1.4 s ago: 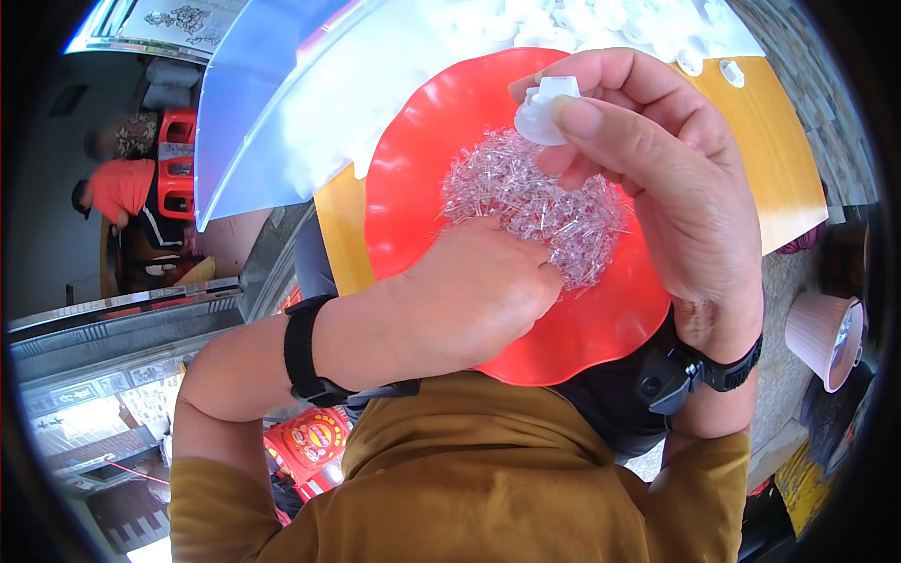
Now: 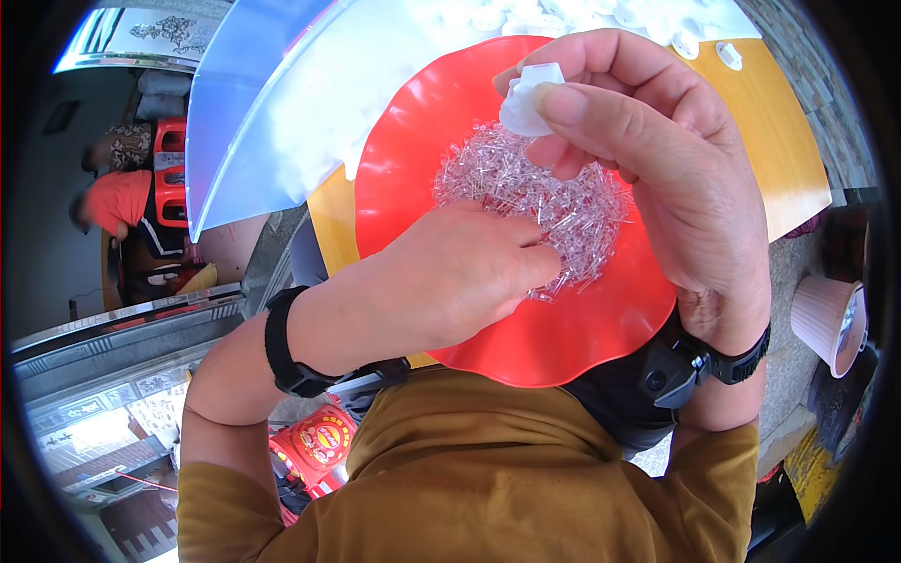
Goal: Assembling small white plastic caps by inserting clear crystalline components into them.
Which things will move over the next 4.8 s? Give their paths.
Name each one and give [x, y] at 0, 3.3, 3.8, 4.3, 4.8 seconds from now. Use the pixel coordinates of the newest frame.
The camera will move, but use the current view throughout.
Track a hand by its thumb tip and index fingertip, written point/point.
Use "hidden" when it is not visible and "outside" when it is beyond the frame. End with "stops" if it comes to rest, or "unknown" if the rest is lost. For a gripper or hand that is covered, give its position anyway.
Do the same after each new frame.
white plastic cap: [531, 100] hidden hidden hidden [544, 145]
left hand: [515, 288]/[527, 275] [516, 281]/[532, 270] [513, 275]/[529, 263] [515, 256]/[531, 236] [438, 218]/[481, 193]

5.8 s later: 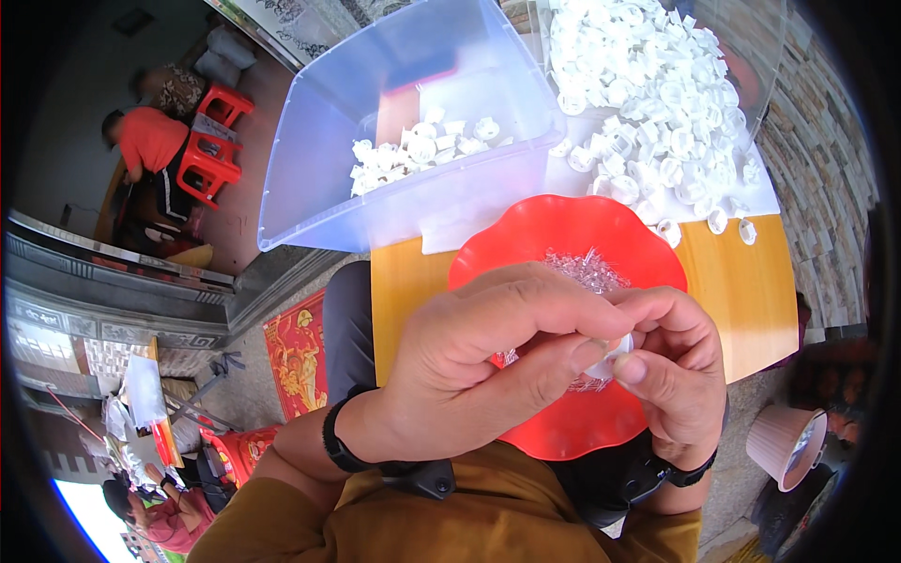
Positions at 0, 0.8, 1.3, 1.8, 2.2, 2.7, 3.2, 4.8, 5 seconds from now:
white plastic cap: [610, 358] [604, 384] [605, 388] [608, 386] [624, 358] [630, 365] [625, 368] [631, 347] [642, 349]
left hand: [576, 350]/[608, 328] [588, 367]/[625, 350] [590, 371]/[628, 354] [578, 367]/[624, 353] [570, 370]/[624, 357] [574, 382]/[625, 366] [584, 376]/[640, 369] [585, 352]/[596, 334] [593, 360]/[594, 352]
right hand: [627, 365]/[620, 316] [629, 386]/[614, 328] [627, 384]/[614, 326] [626, 386]/[619, 328] [623, 385]/[621, 328] [628, 395]/[628, 335] [631, 392]/[631, 333] [625, 381]/[621, 286] [623, 384]/[640, 282]

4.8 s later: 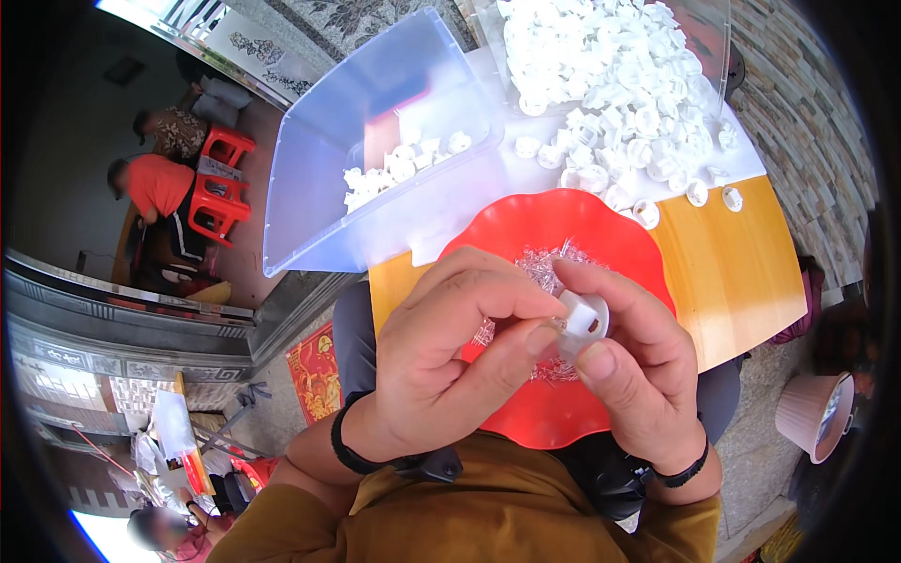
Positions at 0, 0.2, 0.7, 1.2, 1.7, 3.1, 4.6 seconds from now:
white plastic cap: [583, 322] [593, 323] [575, 339] [594, 323] [611, 340] [656, 359] [649, 348]
clear LED with wire legs: [558, 327] [565, 334] [585, 343] [604, 351] [621, 358] hidden hidden
left hand: [533, 331]/[542, 312] [542, 338]/[543, 330] [538, 373]/[538, 365] [545, 333]/[553, 305] [565, 336]/[578, 321] [617, 366]/[633, 351] [612, 361]/[625, 347]
right hand: [579, 356]/[567, 266] [580, 360]/[583, 259] [565, 384]/[556, 285] [621, 344]/[614, 260] [659, 280]/[619, 313] [743, 270]/[675, 326] [712, 240]/[671, 322]

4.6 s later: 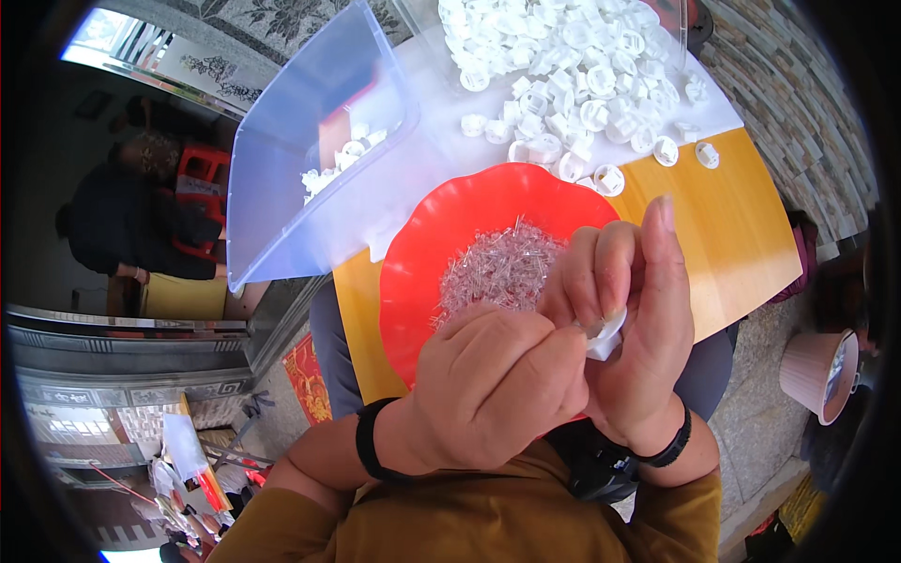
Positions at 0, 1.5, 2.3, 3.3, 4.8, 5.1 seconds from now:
white plastic cap: [605, 336] [617, 344] [542, 308] [485, 391] hidden hidden
clear LED with wire legs: hidden hidden [564, 334] [503, 421] hidden hidden
left hand: [565, 352]/[573, 338] [582, 363]/[583, 349] [499, 319]/[493, 304] [443, 379]/[428, 376] [460, 349]/[451, 346] [461, 382]/[458, 378]
right hand: [675, 203]/[630, 305] [687, 231]/[627, 306] [622, 325]/[559, 263] [535, 481]/[494, 322] [603, 184]/[617, 172] [604, 181]/[618, 169]

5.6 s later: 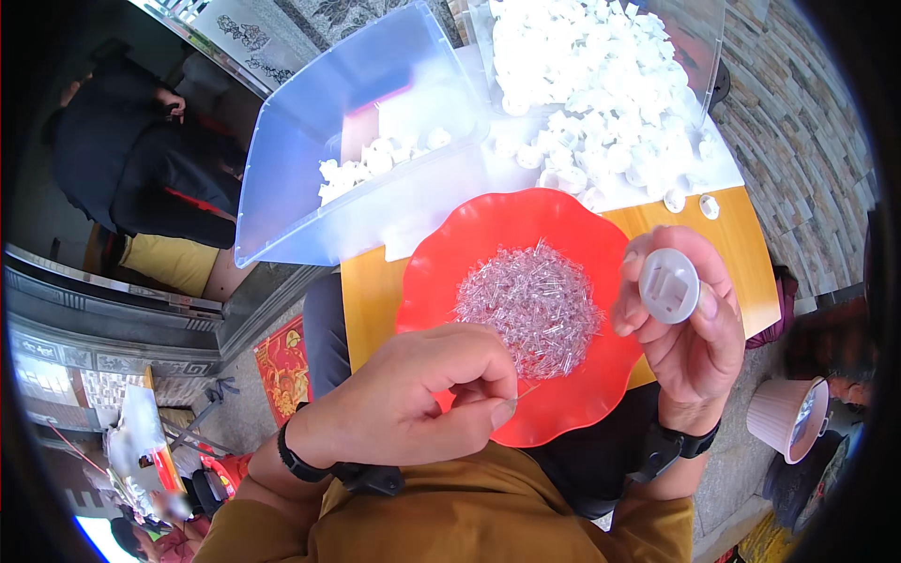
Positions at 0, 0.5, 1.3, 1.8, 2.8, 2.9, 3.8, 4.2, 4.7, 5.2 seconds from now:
white plastic cap: [669, 286] [617, 320] hidden hidden [589, 354] [587, 351] [528, 361] [526, 360] [512, 359] [517, 353]
clear LED with wire legs: [522, 394] hidden hidden hidden [521, 360] [513, 362] [457, 377] [481, 381] [468, 375] [480, 368]
left hand: [490, 411]/[489, 405] [520, 382]/[514, 373] [499, 391]/[470, 381] [512, 398]/[496, 387] [494, 370]/[492, 362] [489, 369]/[482, 361] [429, 373]/[437, 362] [454, 383]/[454, 371] [445, 374]/[450, 360] [458, 375]/[462, 362]
right hand: [711, 295]/[651, 222] [650, 322]/[607, 278] [548, 363]/[541, 348] [555, 357]/[564, 355] [603, 322]/[579, 327] [617, 312]/[580, 320] [513, 403]/[489, 339] [519, 400]/[509, 315] [503, 402]/[496, 359] [510, 396]/[512, 335]

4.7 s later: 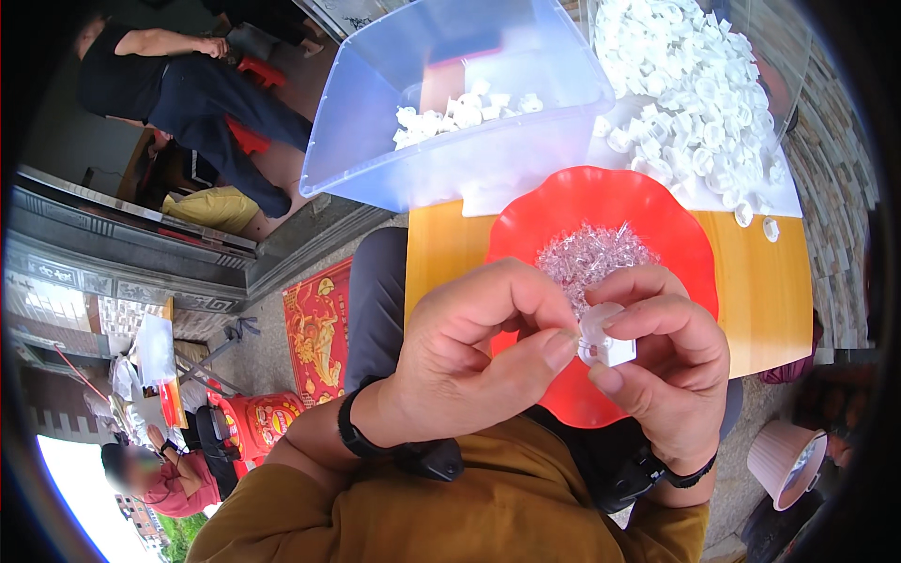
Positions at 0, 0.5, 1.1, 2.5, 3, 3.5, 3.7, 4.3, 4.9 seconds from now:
white plastic cap: [607, 335] [613, 331] [615, 321] [613, 317] [635, 313] [644, 323] stops
clear LED with wire legs: [581, 343] [591, 338] [583, 344] [599, 276] [613, 309] [624, 335] [620, 342] [621, 359] [622, 356]
left hand: [559, 339]/[564, 325] [567, 343]/[572, 329] [569, 335]/[572, 329] [570, 280]/[578, 272] [583, 306]/[591, 293] [586, 339]/[588, 305] [594, 350]/[596, 313] [593, 360]/[604, 335] [588, 360]/[610, 337]
right hand: [599, 378]/[614, 330] [608, 372]/[629, 309] [623, 359]/[619, 271] [607, 364]/[630, 284] [630, 353]/[658, 254] [698, 335]/[646, 266] [701, 325]/[635, 269] [705, 317]/[630, 272] [698, 319]/[626, 277]

